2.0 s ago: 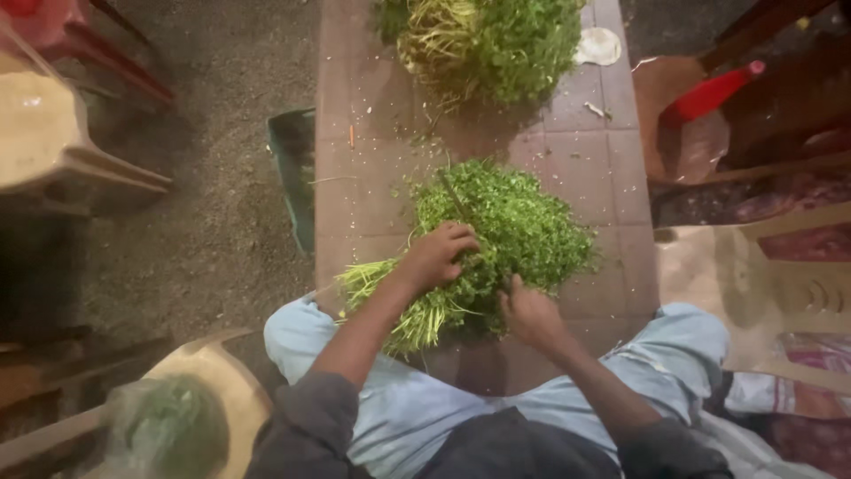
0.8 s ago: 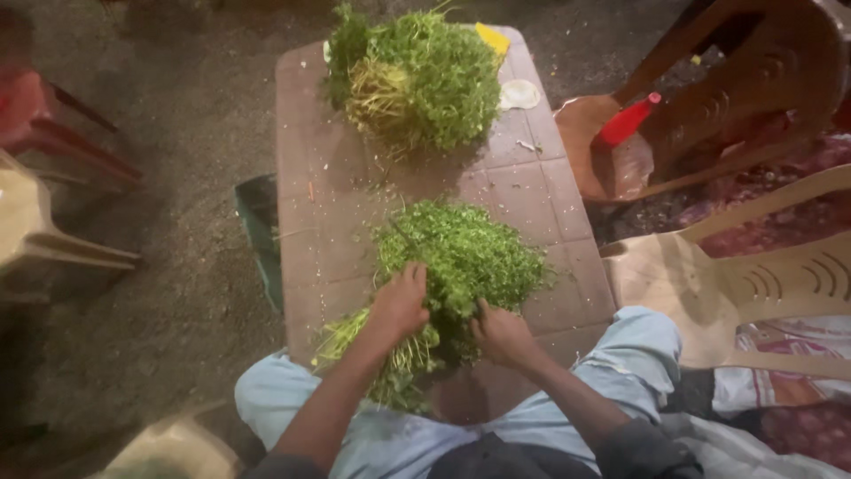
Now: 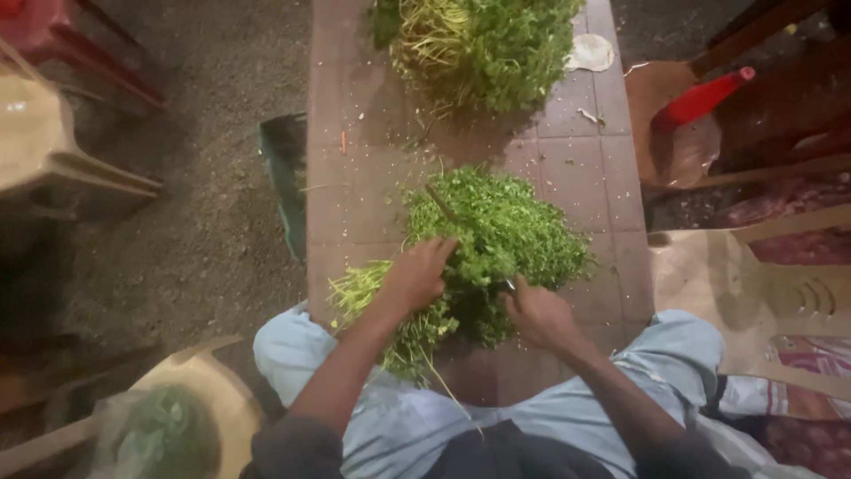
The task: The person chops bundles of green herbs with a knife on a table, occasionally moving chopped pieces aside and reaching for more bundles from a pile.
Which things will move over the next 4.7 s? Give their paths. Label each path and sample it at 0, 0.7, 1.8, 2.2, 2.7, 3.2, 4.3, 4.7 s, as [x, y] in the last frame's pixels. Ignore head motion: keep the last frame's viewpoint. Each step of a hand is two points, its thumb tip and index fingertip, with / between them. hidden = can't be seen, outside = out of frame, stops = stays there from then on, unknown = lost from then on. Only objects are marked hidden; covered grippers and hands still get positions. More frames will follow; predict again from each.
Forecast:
long dark knife: [479, 249] [500, 255] [474, 252] [479, 260] [473, 246] [474, 250] [488, 250] [461, 239]
left hand: [435, 275]/[451, 234] [439, 272]/[446, 237] [442, 268]/[441, 240] [442, 267]/[446, 232] [444, 262]/[449, 233] stops
right hand: [507, 296]/[522, 277] [518, 330]/[529, 321] [478, 311]/[498, 290] [494, 322]/[508, 303] [485, 305]/[498, 291] [500, 309]/[510, 290] [517, 308]/[526, 300] [475, 290]/[486, 280]

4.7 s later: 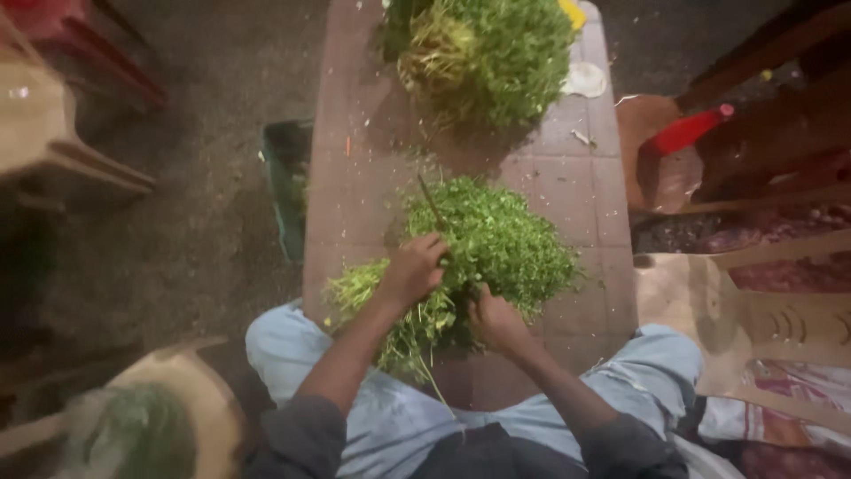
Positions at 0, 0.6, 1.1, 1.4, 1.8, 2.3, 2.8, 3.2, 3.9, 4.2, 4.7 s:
long dark knife: [457, 250] [456, 259] [486, 273] [479, 277] [472, 278] [464, 272] [467, 265] [485, 260] [476, 274] [467, 258] [459, 261]
left hand: [436, 269]/[446, 249] [448, 273]/[445, 259] [438, 276]/[446, 239] [447, 283]/[441, 250] [442, 279]/[435, 244] [445, 284]/[437, 254] [441, 283]/[444, 254] [443, 277]/[447, 248] [442, 287]/[448, 257] stops
right hand: [470, 301]/[480, 292] [473, 310]/[486, 292] [501, 323]/[510, 309] [501, 324]/[513, 316] [486, 337]/[497, 320] [476, 323]/[493, 305] [481, 320]/[494, 306] [514, 323]/[527, 310] [487, 326]/[500, 312] [487, 297]/[503, 290] [470, 313]/[487, 297]

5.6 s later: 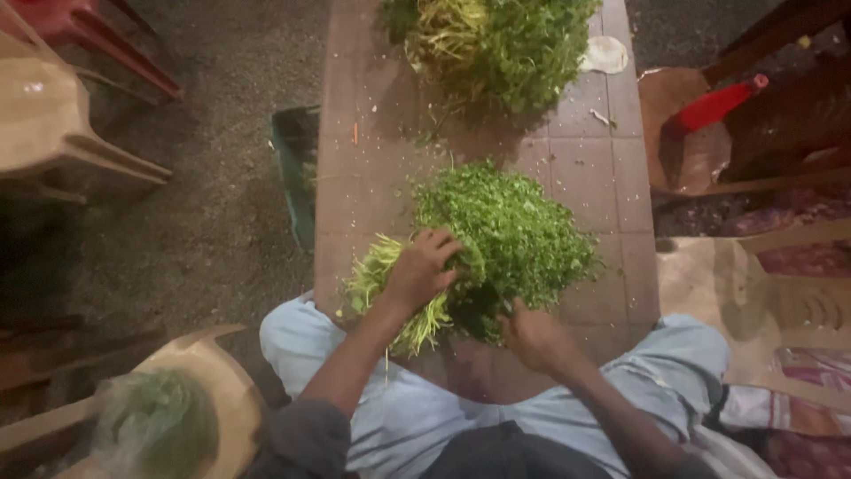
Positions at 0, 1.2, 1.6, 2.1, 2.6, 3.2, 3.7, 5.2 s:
left hand: [458, 275]/[459, 247] [460, 274]/[460, 252] [459, 276]/[458, 252] [461, 276]/[461, 253] [459, 285]/[460, 258] [460, 282]/[459, 257] [469, 285]/[455, 245] [478, 284]/[435, 231]
right hand: [501, 315]/[513, 300] [506, 316]/[516, 303] [524, 315]/[536, 310] [504, 320]/[514, 311] [505, 311]/[517, 300] [488, 308]/[502, 307] [488, 311]/[500, 296] [501, 311]/[511, 301]

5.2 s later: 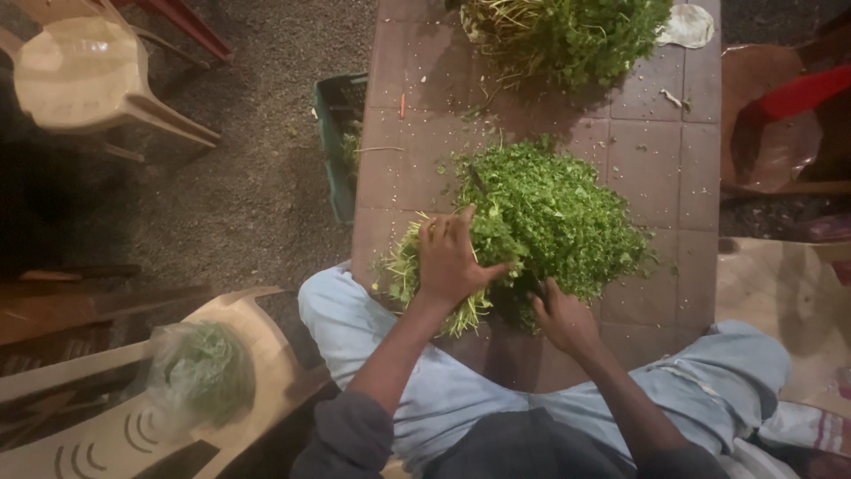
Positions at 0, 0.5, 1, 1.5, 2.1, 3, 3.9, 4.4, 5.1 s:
long dark knife: [512, 239] [513, 240] [512, 239] [548, 230] [548, 232] [512, 232] [513, 241] [524, 255] [498, 235]
left hand: [516, 268]/[474, 209] [513, 268]/[465, 217] [513, 271]/[473, 214] [503, 266]/[479, 208] [506, 267]/[483, 202] [511, 257]/[473, 217] [490, 272]/[481, 240] stops
right hand: [535, 298]/[546, 288] [532, 296]/[545, 290] [530, 298]/[544, 288] [550, 296]/[556, 297] [549, 298]/[555, 301] [529, 297]/[541, 287] [529, 303]/[541, 282] [558, 321]/[571, 306] [516, 285]/[532, 269]

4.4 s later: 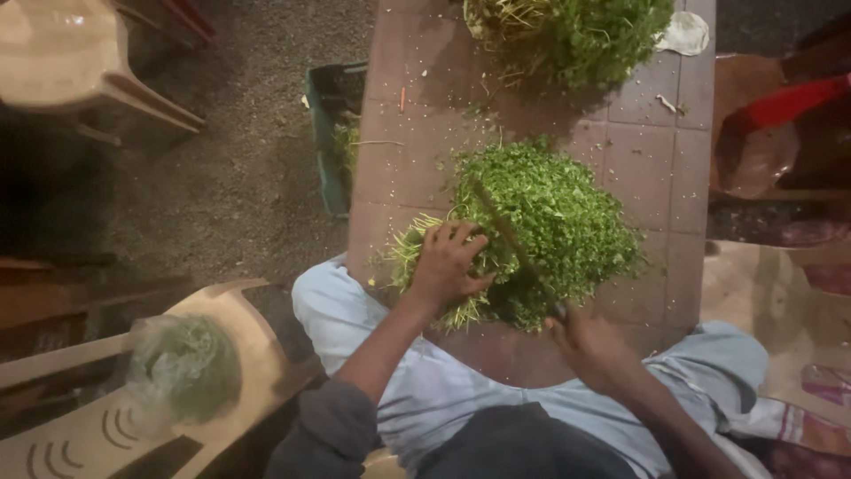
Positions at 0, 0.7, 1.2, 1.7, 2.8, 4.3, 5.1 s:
long dark knife: [521, 255] [494, 234] [488, 231] [488, 231] [492, 239] [519, 247] [493, 241]
left hand: [493, 276]/[483, 241] [490, 275]/[482, 243] [487, 273]/[479, 241] [493, 272]/[485, 237] [480, 294]/[479, 229] stops
right hand: [553, 322]/[566, 307] [511, 284]/[525, 268] [508, 290]/[523, 281] [506, 289]/[517, 278] [510, 294]/[528, 275] [546, 309]/[557, 304] [512, 285]/[525, 278]

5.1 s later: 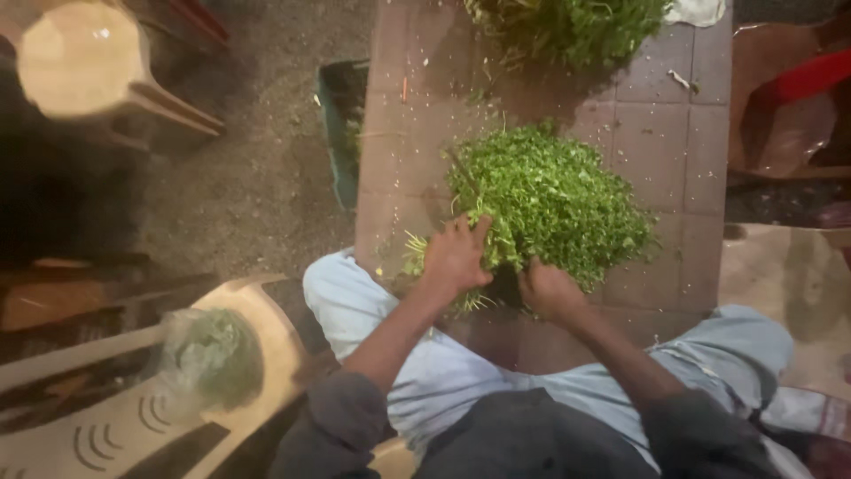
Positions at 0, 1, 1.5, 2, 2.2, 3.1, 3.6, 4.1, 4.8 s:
long dark knife: [499, 226] [493, 219] [491, 218] [500, 224] [501, 229] [518, 262] stops
bunch of green herbs with stems: [461, 255] [458, 251] [460, 253] [465, 249] [458, 247] [451, 247] [455, 255] [443, 258] [401, 252]
left hand: [489, 281]/[483, 215] [486, 273]/[479, 212] [492, 278]/[478, 214] [485, 284]/[448, 212] [475, 275]/[433, 224] [471, 272]/[433, 226] [467, 274]/[435, 230] [457, 285]/[440, 250] [421, 265]/[407, 240]
right hand: [518, 269]/[532, 263] [516, 267]/[531, 261] [517, 273]/[531, 269] [521, 268]/[536, 267] [524, 276]/[539, 268] [477, 254]/[480, 244] [477, 205]/[480, 202] [521, 209]/[524, 201] [404, 37]/[412, 32]

